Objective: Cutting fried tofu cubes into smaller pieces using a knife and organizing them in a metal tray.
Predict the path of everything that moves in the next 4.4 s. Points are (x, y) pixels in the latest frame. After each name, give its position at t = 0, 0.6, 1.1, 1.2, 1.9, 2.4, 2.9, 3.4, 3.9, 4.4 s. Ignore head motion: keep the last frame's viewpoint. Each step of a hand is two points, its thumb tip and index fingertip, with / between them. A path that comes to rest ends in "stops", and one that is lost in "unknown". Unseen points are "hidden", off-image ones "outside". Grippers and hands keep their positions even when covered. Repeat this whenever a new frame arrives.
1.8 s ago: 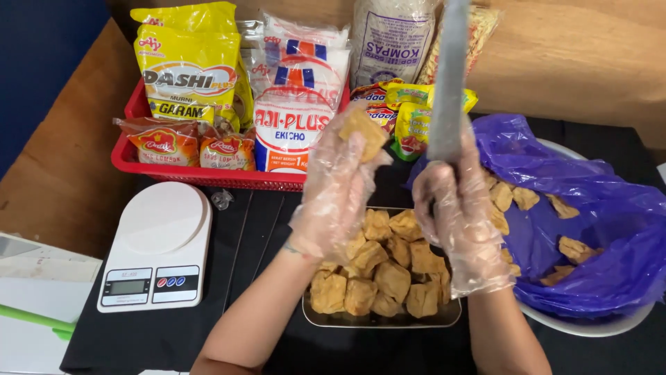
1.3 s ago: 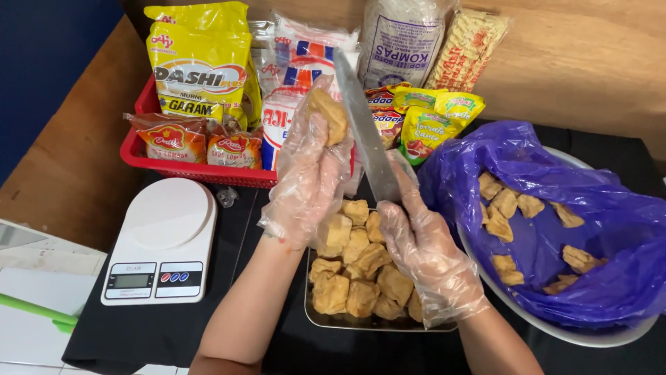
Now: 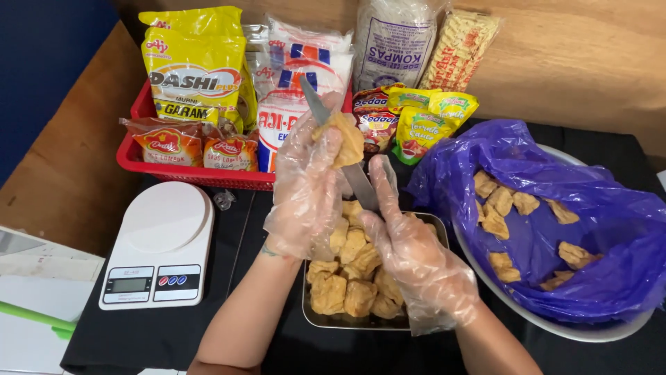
kitchen knife with black handle: (349, 161) (359, 151) (459, 122) (478, 125) (466, 126) (460, 128) (455, 130) (455, 130) (467, 130) (467, 134)
fried tofu cube: (342, 139) (364, 155) (400, 163) (399, 165) (398, 170) (393, 173) (389, 173) (389, 173) (403, 169) (408, 154)
left hand: (340, 134)/(330, 98) (391, 163)/(357, 106) (386, 176)/(397, 122) (389, 178)/(400, 125) (381, 181)/(411, 136) (370, 171)/(409, 132) (364, 158)/(407, 133) (363, 156)/(408, 134) (402, 196)/(402, 130) (397, 175)/(395, 133)
right hand: (368, 223)/(378, 167) (380, 214)/(400, 159) (434, 169)/(439, 187) (435, 165)/(434, 169) (432, 161)/(456, 195) (430, 169)/(450, 202) (426, 173)/(449, 203) (426, 173)/(449, 204) (440, 160)/(456, 192) (451, 151)/(460, 192)

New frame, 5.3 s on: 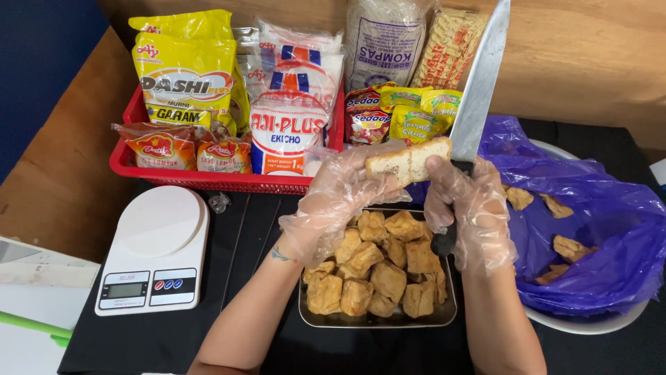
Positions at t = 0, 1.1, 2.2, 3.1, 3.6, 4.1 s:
kitchen knife with black handle: (470, 120) (450, 121) (439, 123) (396, 183) (390, 185) (528, 115)
fried tofu cube: (408, 160) (392, 159) (397, 195) (408, 235) stops
left hand: (394, 185)/(398, 146) (380, 161)/(386, 130) (383, 169)/(383, 146) (227, 101)/(231, 132) (223, 99)/(224, 136) (209, 105)/(211, 141)
right hand: (429, 161)/(431, 173) (406, 167)/(412, 156) (415, 189)/(412, 172) (412, 225)/(413, 209) (393, 216)/(403, 211) (492, 167)/(487, 162)

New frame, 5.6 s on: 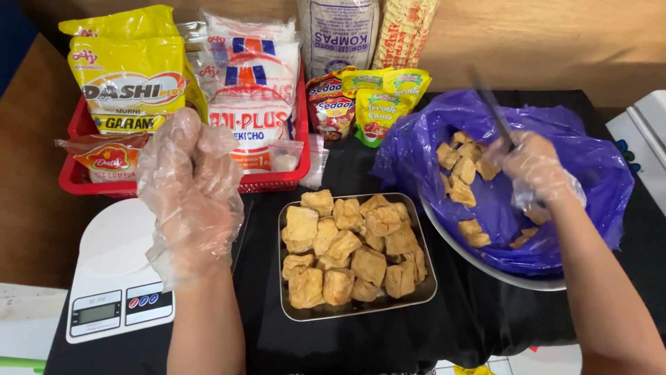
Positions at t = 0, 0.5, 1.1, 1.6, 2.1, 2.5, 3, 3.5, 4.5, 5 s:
kitchen knife with black handle: (502, 125) (471, 198) (497, 200) (512, 115) (437, 100) (436, 95) (431, 104) (339, 141) (358, 135) (339, 131)
fried tofu cube: (473, 232) (473, 232) (483, 222) (432, 156) (360, 142) (359, 151) (346, 146) (290, 126) (319, 149) (330, 164)
left hand: (188, 118)/(187, 159) (199, 119)/(195, 153) (221, 120)/(220, 152) (386, 198)/(374, 139) (362, 156)/(356, 124) (373, 155)/(367, 131) (357, 159)/(341, 120) (289, 125)/(281, 97) (342, 152)/(332, 142) (344, 168)/(340, 147)
right hand: (488, 154)/(493, 153) (468, 243)/(479, 222) (475, 227)/(491, 216) (434, 162)/(448, 155) (386, 156)/(384, 165) (381, 159)/(381, 155) (373, 161)/(379, 159) (352, 186)/(363, 141) (362, 186)/(379, 132) (359, 197)/(372, 143)

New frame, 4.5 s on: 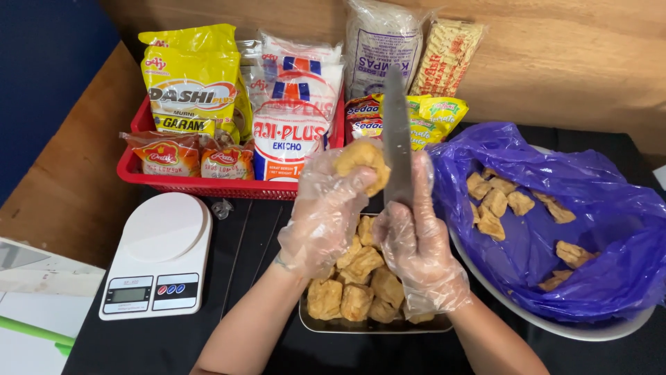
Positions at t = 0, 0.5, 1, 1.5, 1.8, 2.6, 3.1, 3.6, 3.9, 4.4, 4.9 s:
kitchen knife with black handle: (398, 156) (379, 150) (374, 160) (382, 143) (369, 168) (445, 138) (448, 133) (455, 133) (462, 130) stops
fried tofu cube: (363, 165) (370, 180) (361, 153) (387, 178) (366, 165) (404, 182) stops
left hand: (384, 170)/(375, 160) (382, 186)/(380, 165) (350, 151)/(357, 126) (388, 178)/(389, 155) (374, 166)/(368, 136) (387, 178)/(386, 149) (400, 195)/(398, 141) (377, 171)/(401, 153) (369, 169)/(397, 146) stops
right hand: (396, 205)/(418, 155) (392, 216)/(411, 165) (394, 213)/(395, 156) (393, 216)/(398, 153) (395, 225)/(398, 163) (426, 186)/(427, 202) (428, 184)/(428, 203) (436, 181)/(437, 192) (439, 177)/(443, 189) stops

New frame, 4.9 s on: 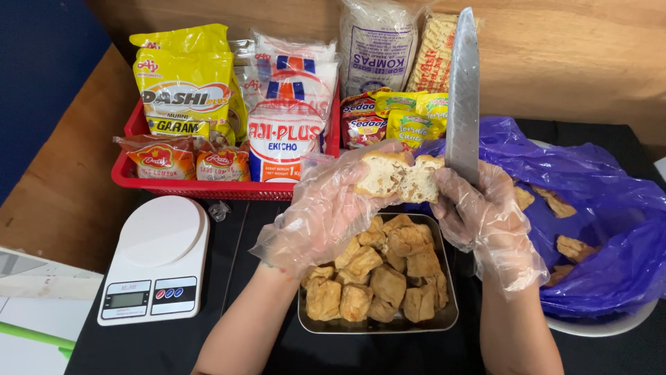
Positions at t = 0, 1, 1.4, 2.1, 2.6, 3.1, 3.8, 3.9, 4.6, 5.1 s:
kitchen knife with black handle: (462, 127) (462, 129) (463, 129) (464, 129) (465, 129) (464, 129) (450, 133) (465, 126) (502, 169) (403, 261)
fried tofu cube: (400, 177) (398, 176) (399, 176) (399, 175) (404, 173) (404, 173) (404, 172) (423, 171) (458, 223) (417, 309)
left hand: (364, 171)/(394, 148) (362, 168)/(395, 147) (361, 167)/(393, 147) (363, 166)/(391, 147) (375, 171)/(387, 144) (376, 172)/(389, 144) (391, 209)/(395, 149) (393, 224)/(410, 159) (99, 182)/(114, 159) (137, 153)/(168, 176)
right hand: (438, 173)/(440, 187) (437, 175)/(443, 189) (437, 174)/(444, 190) (437, 174)/(445, 191) (437, 171)/(444, 185) (436, 171)/(442, 188) (398, 177)/(422, 159) (395, 181)/(420, 160) (452, 225)/(466, 207) (405, 298)/(398, 285)

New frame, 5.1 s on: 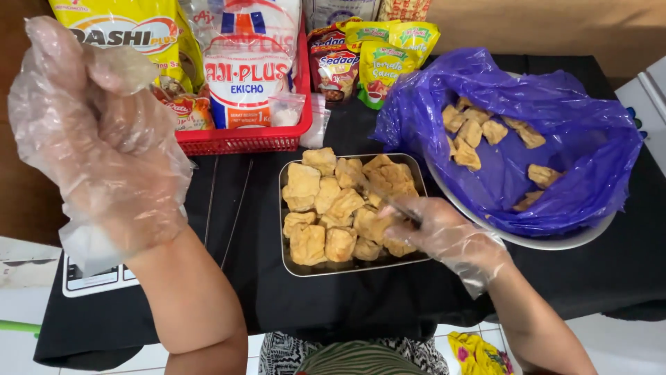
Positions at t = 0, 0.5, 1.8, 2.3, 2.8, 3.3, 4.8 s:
kitchen knife with black handle: (383, 196) (359, 223) (441, 186) (479, 180) (483, 180) (522, 166) (565, 121)
fried tofu cube: (399, 240) (386, 248) stops
fried tofu cube: (543, 176) (543, 176) (543, 176) (543, 176) (543, 176) (543, 176) (530, 169)
left hand: (44, 49)/(98, 88) (16, 52)/(52, 106) (221, 168)/(220, 181) (202, 178)/(198, 184) (216, 194)/(220, 195) (333, 179)/(339, 182) (305, 145)/(305, 133)
right hand: (387, 231)/(378, 220) (385, 240)/(387, 242) (429, 235)/(429, 210) (452, 230)/(456, 211) (456, 230)/(460, 212) (482, 212)/(494, 211) (543, 167)/(541, 161)

